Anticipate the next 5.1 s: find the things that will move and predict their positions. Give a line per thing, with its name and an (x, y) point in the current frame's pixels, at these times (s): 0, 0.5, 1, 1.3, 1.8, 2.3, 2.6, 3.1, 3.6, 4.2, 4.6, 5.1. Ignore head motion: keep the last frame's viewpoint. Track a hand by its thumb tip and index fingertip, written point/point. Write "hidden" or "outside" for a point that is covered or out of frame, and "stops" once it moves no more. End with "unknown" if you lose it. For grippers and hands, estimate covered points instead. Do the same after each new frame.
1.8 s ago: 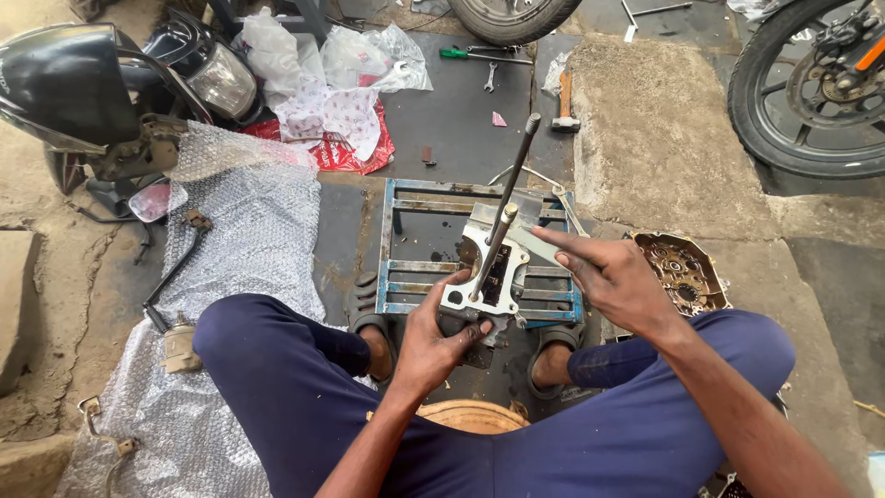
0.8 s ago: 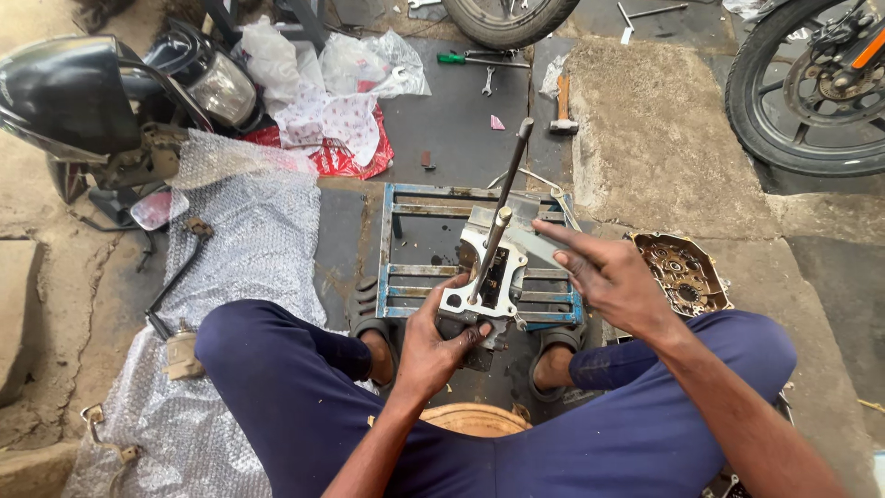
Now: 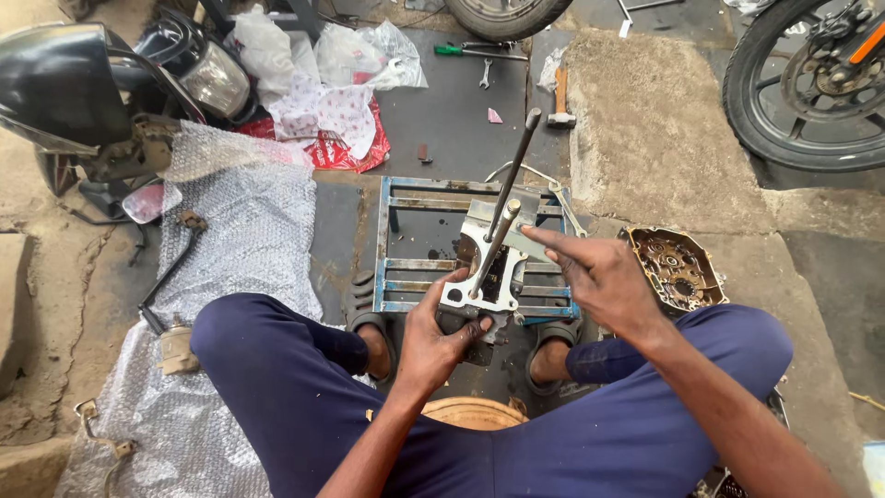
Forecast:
aluminium crankcase half with two long studs: (487, 275) (485, 273) (489, 275) (492, 272) (494, 272) (495, 274) (493, 273) (494, 270) (482, 263) (491, 262) stops
flat steel scraper blade: (527, 243) (527, 242) (531, 244) (535, 239) (543, 253) (544, 253) (545, 248) (543, 250) (594, 227) (559, 244) (581, 249) (575, 258)
left hand: (488, 321)/(469, 272) (488, 321)/(470, 272) (489, 322)/(471, 270) (494, 320)/(473, 268) (499, 322)/(476, 272) (501, 324)/(475, 272) (501, 322)/(476, 270) (500, 321)/(474, 269) (486, 315)/(465, 263) (499, 313)/(475, 257) (505, 308)/(479, 253) (506, 310)/(478, 254)
right hand: (550, 253)/(525, 224) (547, 256)/(524, 221) (546, 264)/(519, 234) (547, 250)/(531, 225) (543, 261)/(536, 234) (543, 263)/(535, 231) (541, 249)/(539, 226) (541, 264)/(537, 232) (597, 247)/(578, 259) (562, 262)/(558, 246) (580, 255)/(587, 245) (570, 272)/(579, 263)

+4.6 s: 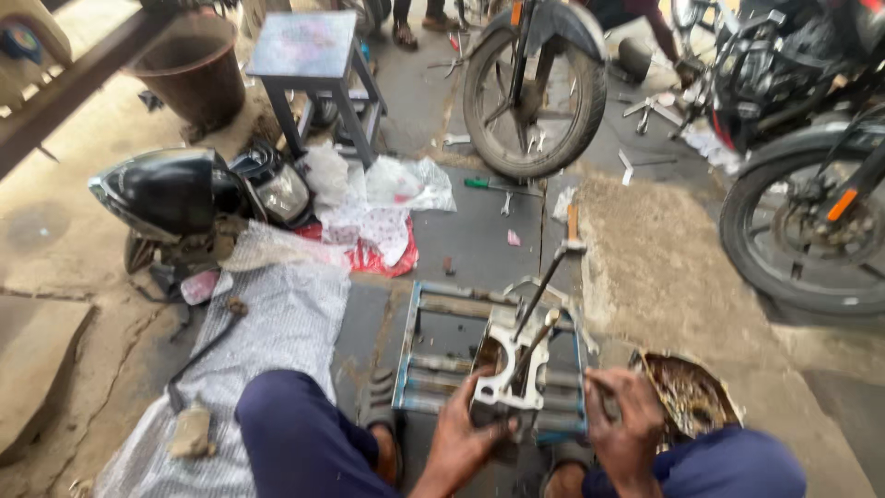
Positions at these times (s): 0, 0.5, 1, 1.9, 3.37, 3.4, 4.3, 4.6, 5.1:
flat steel scraper blade: (589, 371) (584, 379) (553, 400) (606, 372) (564, 359) (561, 357) (556, 371) (550, 380) (545, 392)
left hand: (520, 421)/(498, 366) (521, 423)/(497, 367) (521, 424)/(497, 369) (523, 431)/(501, 373) (517, 439)/(496, 382) stops
right hand: (588, 377)/(594, 368) (579, 391)/(587, 383) (561, 405)/(559, 392) (618, 386)/(613, 354) (570, 367)/(557, 353) (567, 364)/(554, 350) (563, 386)/(547, 369) (573, 393)/(546, 381) (575, 409)/(543, 391)

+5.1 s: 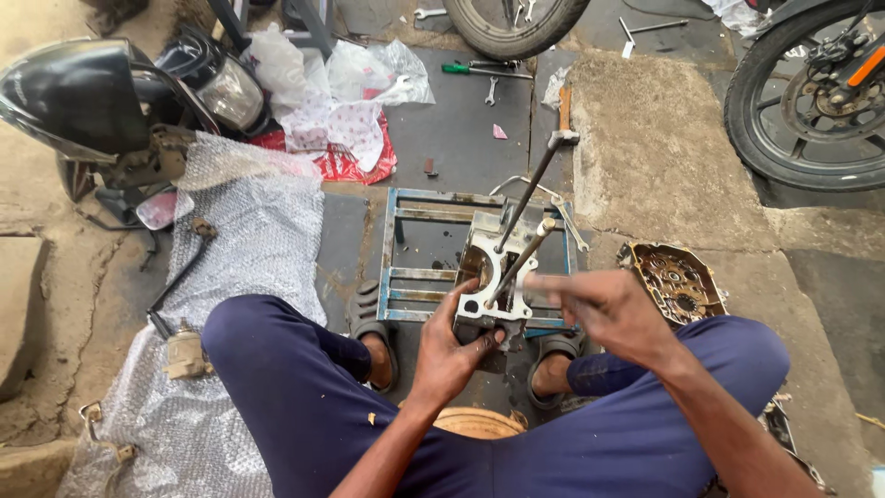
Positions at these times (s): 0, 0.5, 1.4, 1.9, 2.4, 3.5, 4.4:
flat steel scraper blade: (531, 288) (536, 290) (551, 271) (521, 291) (515, 290) (518, 324) (481, 346)
right hand: (563, 302)/(529, 287) (557, 306)/(533, 276) (569, 289)/(561, 260) (534, 298)/(525, 282) (527, 302)/(512, 287) (546, 315)/(525, 306) (496, 363)/(486, 326)

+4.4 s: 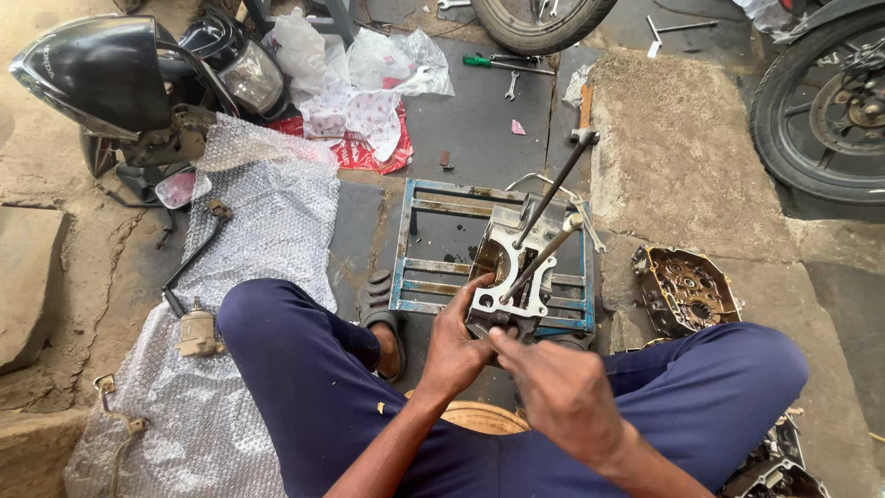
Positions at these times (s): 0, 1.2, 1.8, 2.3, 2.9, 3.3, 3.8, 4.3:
flat steel scraper blade: (495, 342) (498, 345) (556, 261) (555, 272) (551, 274) (562, 274) (570, 303) (566, 295)
right hand: (509, 359)/(501, 322) (531, 347)/(512, 312) (561, 271)/(547, 248) (570, 282)/(551, 259) (558, 275)/(555, 262) (574, 280)/(569, 263) (588, 309)/(585, 291) (580, 301)/(580, 287)

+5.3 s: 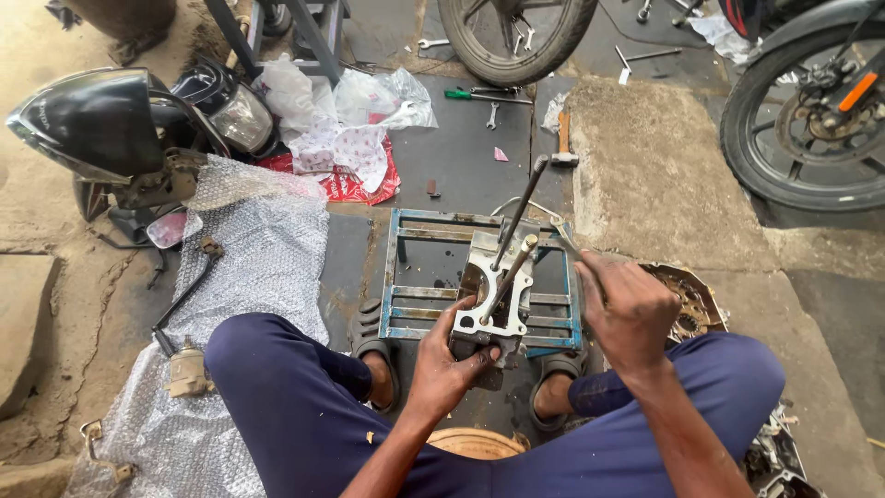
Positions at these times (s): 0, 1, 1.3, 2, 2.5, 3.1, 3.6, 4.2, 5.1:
flat steel scraper blade: (573, 252) (548, 241) (552, 227) (555, 235) (591, 257) (545, 242) (575, 266) (585, 239) (588, 253)
right hand: (563, 267)/(567, 260) (549, 241)/(549, 241) (558, 244)/(551, 227) (555, 252)/(539, 234) (585, 269)/(577, 256) (548, 241)/(543, 229) (569, 271)/(565, 264) (595, 236)/(595, 228) (604, 252)/(612, 228)

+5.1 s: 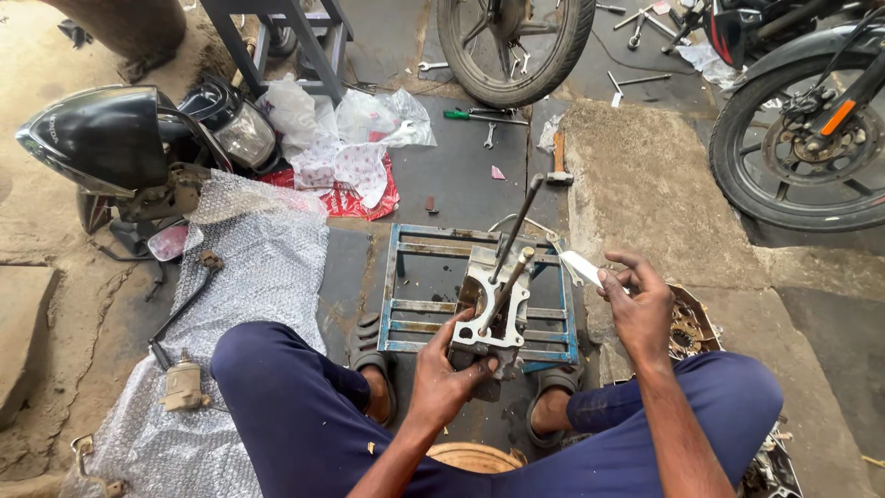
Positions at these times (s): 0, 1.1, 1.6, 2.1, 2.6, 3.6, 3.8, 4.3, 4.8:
aluminium crankcase half with two long studs: (492, 311) (430, 304) (453, 302) (478, 305) (478, 309) (444, 305) stops
flat steel scraper blade: (584, 268) (541, 288) (550, 284) (505, 311) (562, 268) (561, 291) (557, 292) (535, 314) (523, 322)
left hand: (498, 358)/(480, 305) (418, 333)/(416, 307) (462, 340)/(450, 325) (481, 353)/(467, 300) (482, 355)/(465, 299) (441, 336)/(431, 317) stops
right hand: (598, 267)/(606, 245) (552, 293)/(556, 266) (570, 288)/(563, 279) (531, 311)/(527, 297) (580, 280)/(578, 266) (555, 300)/(543, 304) (553, 300)/(540, 307) (532, 308)/(523, 320) (520, 319)/(521, 322)

